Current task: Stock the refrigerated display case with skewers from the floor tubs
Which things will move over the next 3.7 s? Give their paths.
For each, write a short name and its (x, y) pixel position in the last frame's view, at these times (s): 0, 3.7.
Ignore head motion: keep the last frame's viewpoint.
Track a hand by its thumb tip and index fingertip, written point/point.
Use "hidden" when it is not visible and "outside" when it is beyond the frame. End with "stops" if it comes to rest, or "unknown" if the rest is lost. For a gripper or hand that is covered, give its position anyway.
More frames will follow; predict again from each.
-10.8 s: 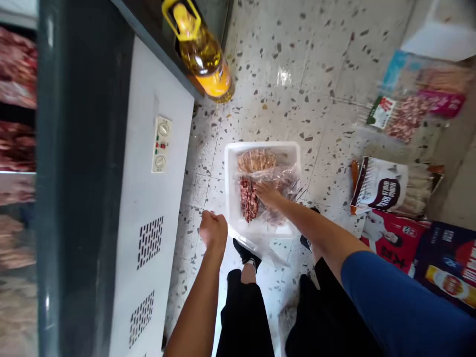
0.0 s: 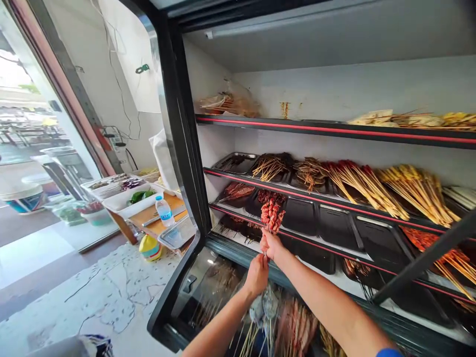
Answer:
left hand: (265, 257)/(268, 267) outside

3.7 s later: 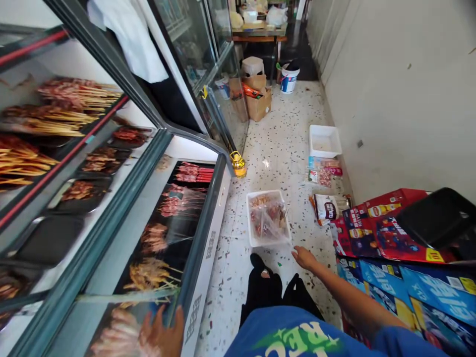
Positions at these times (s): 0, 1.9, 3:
clear plastic bag: (270, 225) (257, 223) (257, 224)
left hand: (174, 308)/(162, 292) (243, 227)/(245, 228) (242, 228)/(244, 229)
right hand: (293, 253)/(294, 250) (258, 216)/(256, 219) (260, 220)/(262, 219)

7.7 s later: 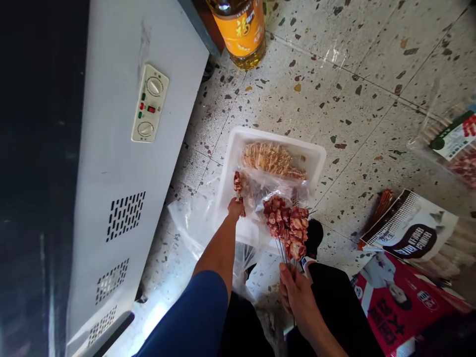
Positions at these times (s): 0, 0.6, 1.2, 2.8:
bunch of red meat skewers: (287, 226) (283, 226) (282, 225) (265, 198)
small bunch of red meat skewers: (238, 184) (243, 184) (238, 189) (238, 194)
left hand: (246, 202)/(241, 198) (251, 204)/(249, 205) (248, 206)/(244, 210) (236, 207)/(239, 210)
right hand: (281, 264)/(283, 284) (276, 262)/(283, 280) (275, 260)/(284, 276) (262, 223)/(265, 231)

